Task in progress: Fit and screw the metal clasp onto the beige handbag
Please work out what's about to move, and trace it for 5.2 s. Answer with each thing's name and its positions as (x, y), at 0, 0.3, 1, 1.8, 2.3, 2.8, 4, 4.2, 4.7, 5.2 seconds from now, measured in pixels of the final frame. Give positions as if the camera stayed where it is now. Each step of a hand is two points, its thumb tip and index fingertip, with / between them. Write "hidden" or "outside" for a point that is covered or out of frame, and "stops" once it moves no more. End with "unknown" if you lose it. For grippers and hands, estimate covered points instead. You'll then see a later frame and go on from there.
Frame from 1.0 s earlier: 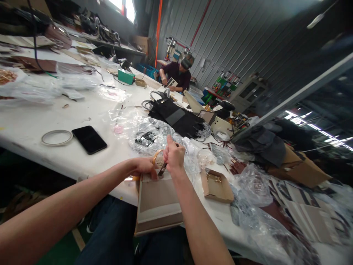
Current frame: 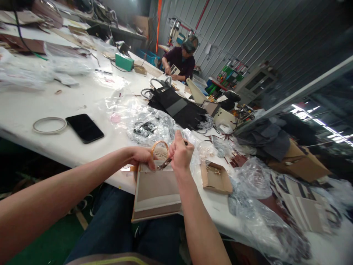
beige handbag: (157, 188) (154, 188) (159, 190) (168, 193) (165, 207) (154, 185) (154, 186) stops
dark metal hand tool: (167, 162) (167, 169) (180, 169) (188, 168) (191, 168) stops
left hand: (153, 172)/(159, 170) (154, 172)/(160, 171) (155, 174)/(159, 171) (164, 180)/(159, 179) (154, 178)/(150, 177) (148, 159)/(144, 155) (147, 161)/(142, 156) (146, 161)/(142, 157) stops
right hand: (177, 128)/(177, 149) (184, 149)/(178, 168) (193, 136)/(194, 155) (188, 180)/(181, 177) (189, 178)/(181, 177) (171, 166)/(175, 160) (182, 158)/(179, 159) (186, 154)/(183, 156) (191, 153)/(188, 158) (175, 164)/(172, 166)

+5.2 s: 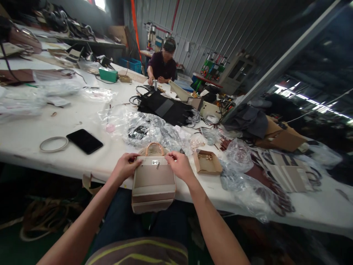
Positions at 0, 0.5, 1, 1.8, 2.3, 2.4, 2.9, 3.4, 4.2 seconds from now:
beige handbag: (154, 180) (151, 183) (150, 185) (150, 183) (148, 185) (148, 184) (147, 186) (149, 184) (153, 184)
right hand: (168, 156)/(167, 159) (151, 160)/(146, 160) (141, 164)/(140, 162) (141, 160)/(141, 159) (141, 159)/(139, 160) (141, 161)/(139, 161) (142, 164)/(140, 161) (147, 160)/(144, 158) (158, 167)/(156, 171)

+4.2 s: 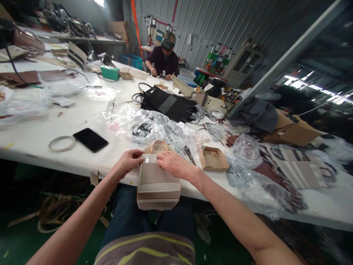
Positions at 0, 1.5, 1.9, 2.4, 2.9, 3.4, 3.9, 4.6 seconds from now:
left hand: (147, 158)/(146, 155) (167, 164)/(170, 155) (166, 164)/(169, 155) (166, 163)/(169, 155) (166, 163)/(169, 156) (166, 163)/(169, 155) (166, 163)/(169, 155) (167, 158)/(168, 155)
right hand: (162, 163)/(161, 168) (174, 160)/(170, 160) (173, 157)/(170, 153) (173, 158)/(169, 156) (173, 161)/(168, 157) (174, 160)/(169, 156) (174, 160)/(168, 156) (184, 150)/(186, 150)

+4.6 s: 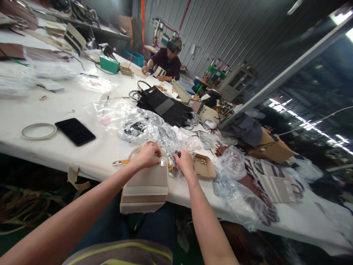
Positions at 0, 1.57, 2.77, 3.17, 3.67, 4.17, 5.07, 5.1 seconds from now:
beige handbag: (146, 184) hidden hidden (146, 183) (146, 183) (144, 181) (138, 183) (138, 182)
dark metal hand tool: (178, 154) (171, 160) (166, 160) (167, 155) (174, 163) (165, 161) (136, 159) (136, 159)
right hand: (175, 154)/(178, 154) (182, 137)/(180, 153) (171, 142)/(170, 157) (169, 125)/(173, 139) (169, 149)/(169, 164) (175, 140)/(173, 155) (145, 136)/(144, 154) (145, 136)/(144, 154)

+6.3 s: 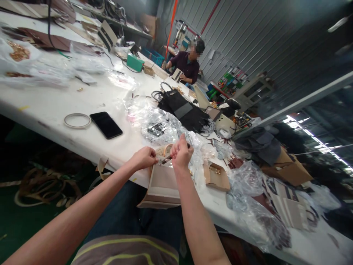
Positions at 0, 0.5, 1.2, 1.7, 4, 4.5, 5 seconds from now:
beige handbag: (163, 183) (164, 186) (160, 184) (163, 185) (180, 181) stops
dark metal hand tool: (167, 159) (169, 156) (165, 158) (163, 160) (199, 171) stops
left hand: (158, 162)/(152, 162) (158, 161)/(152, 162) (157, 161)/(153, 163) (156, 160)/(153, 162) (76, 142)/(67, 138) (99, 160)/(104, 166) (96, 160)/(100, 168)

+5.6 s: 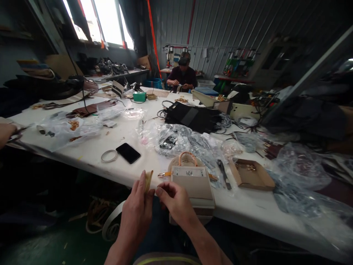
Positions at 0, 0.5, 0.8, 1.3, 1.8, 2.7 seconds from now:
beige tape strip: (148, 181) (165, 180) (162, 174) (166, 179) (170, 175) (178, 180)
left hand: (152, 191)/(145, 172) (158, 208)/(159, 181) (157, 190)/(152, 204) (160, 185)/(153, 173) (174, 179)/(171, 189) (184, 183)/(175, 177)
right hand: (157, 188)/(157, 191) (164, 180)/(161, 180) (182, 156)/(158, 159) (168, 178)/(165, 194) (186, 187)/(187, 179) (188, 183)/(185, 180)

